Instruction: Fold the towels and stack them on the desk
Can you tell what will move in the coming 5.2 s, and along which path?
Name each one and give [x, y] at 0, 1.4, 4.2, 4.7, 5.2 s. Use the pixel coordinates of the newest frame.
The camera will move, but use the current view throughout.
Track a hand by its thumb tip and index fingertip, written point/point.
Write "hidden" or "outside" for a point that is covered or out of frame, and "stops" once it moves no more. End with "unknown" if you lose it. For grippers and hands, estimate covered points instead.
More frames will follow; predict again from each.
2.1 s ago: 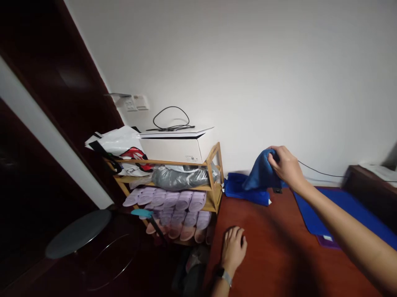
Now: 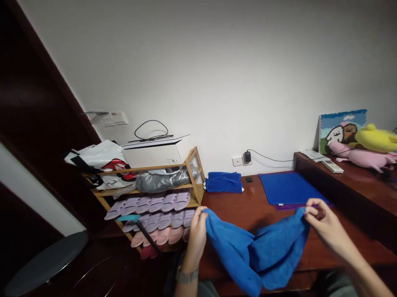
light blue towel: [257, 252] [285, 237] [270, 197] [266, 229] [267, 236]
left hand: [207, 211]/[208, 212] [231, 209]/[236, 205] [189, 205]/[187, 203] [196, 254]/[198, 256] [195, 260]/[200, 258]
right hand: [301, 210]/[305, 210] [311, 205]/[304, 205] [360, 195]/[358, 195] [348, 250]/[343, 247] [343, 245]/[340, 244]

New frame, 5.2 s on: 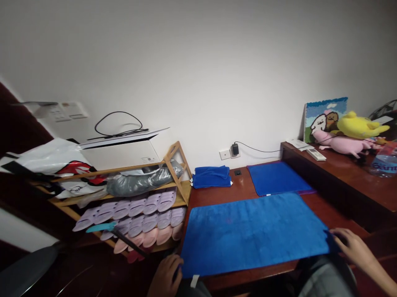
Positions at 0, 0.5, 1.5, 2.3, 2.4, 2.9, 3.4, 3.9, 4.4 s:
left hand: [180, 265]/[186, 262] [202, 217]/[201, 209] [205, 215]/[202, 206] [217, 215]/[216, 206] [211, 217]/[210, 208] [214, 220]/[214, 211] [189, 251]/[187, 237] [241, 239]/[241, 222] [195, 251]/[194, 238]
right hand: [324, 230]/[321, 228] [274, 205]/[272, 198] [286, 202]/[286, 194] [238, 214]/[238, 204] [247, 214]/[247, 204] [269, 213]/[270, 202] [292, 216]/[292, 206] [258, 239]/[257, 223] [307, 229]/[304, 220]

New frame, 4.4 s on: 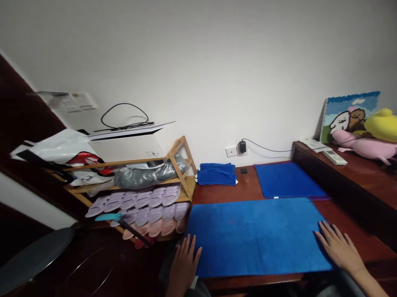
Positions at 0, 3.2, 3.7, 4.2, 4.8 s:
light blue towel: [259, 236] [215, 241] [211, 247] [216, 255] [229, 246]
right hand: [318, 239]/[314, 228] [194, 210]/[191, 209] [196, 210]/[193, 210] [203, 214]/[205, 208] [257, 186]/[259, 183]

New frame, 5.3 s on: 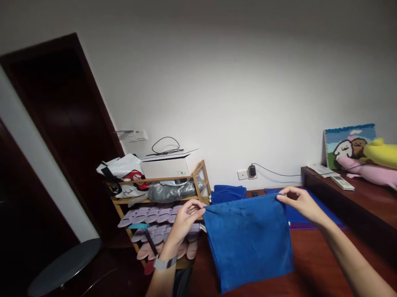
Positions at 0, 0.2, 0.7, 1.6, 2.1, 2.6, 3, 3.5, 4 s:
light blue towel: [250, 241] [252, 230] [251, 244] [249, 240] [244, 255] [250, 256] stops
left hand: [206, 209]/[202, 209] [207, 208]/[207, 211] [203, 215]/[203, 218] [239, 245]/[239, 233] [236, 252]/[237, 244] [234, 258]/[229, 244] [232, 248]/[230, 237] [248, 232]/[246, 223] [222, 234]/[220, 225]
right hand: [278, 197]/[280, 199] [285, 200]/[289, 202] [301, 207]/[305, 209] [256, 255]/[260, 242] [265, 240]/[267, 230] [266, 232]/[265, 224] [264, 231]/[267, 222] [266, 231]/[268, 222] [267, 230]/[269, 221]

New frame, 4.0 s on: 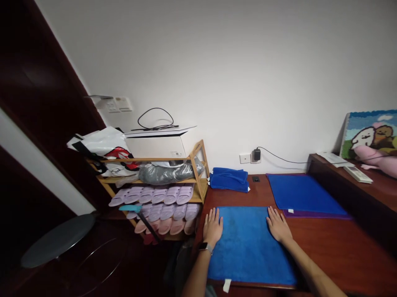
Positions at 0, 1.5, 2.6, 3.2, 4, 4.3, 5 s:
left hand: [221, 219]/[218, 209] [261, 223]/[260, 213] [249, 233]/[248, 218] [218, 250]/[216, 235] [268, 252]/[265, 235] [218, 254]/[216, 237] [227, 248]/[223, 231]
right hand: [268, 217]/[269, 208] [267, 218]/[268, 208] [275, 240]/[275, 226] [275, 242]/[275, 228] [277, 257]/[276, 241] [277, 258]/[278, 242] [268, 219]/[269, 210]

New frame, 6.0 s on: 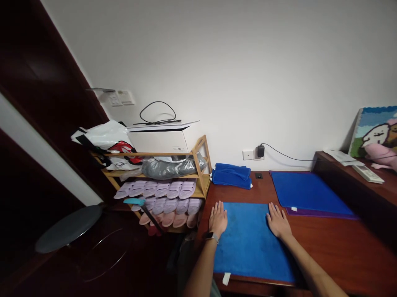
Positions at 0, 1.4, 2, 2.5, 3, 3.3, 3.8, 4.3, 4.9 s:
left hand: [224, 211]/[223, 201] [230, 214]/[229, 204] [220, 226]/[218, 215] [224, 225]/[222, 212] [235, 234]/[231, 221] [221, 238]/[217, 224] [262, 246]/[261, 228] [217, 248]/[214, 232] [258, 260]/[255, 238]
right hand: [268, 214]/[270, 205] [271, 222]/[273, 212] [270, 222]/[273, 212] [272, 231]/[274, 219] [272, 231]/[274, 219] [273, 233]/[275, 221] [276, 246]/[277, 232] [276, 247]/[278, 232] [277, 262]/[278, 244]

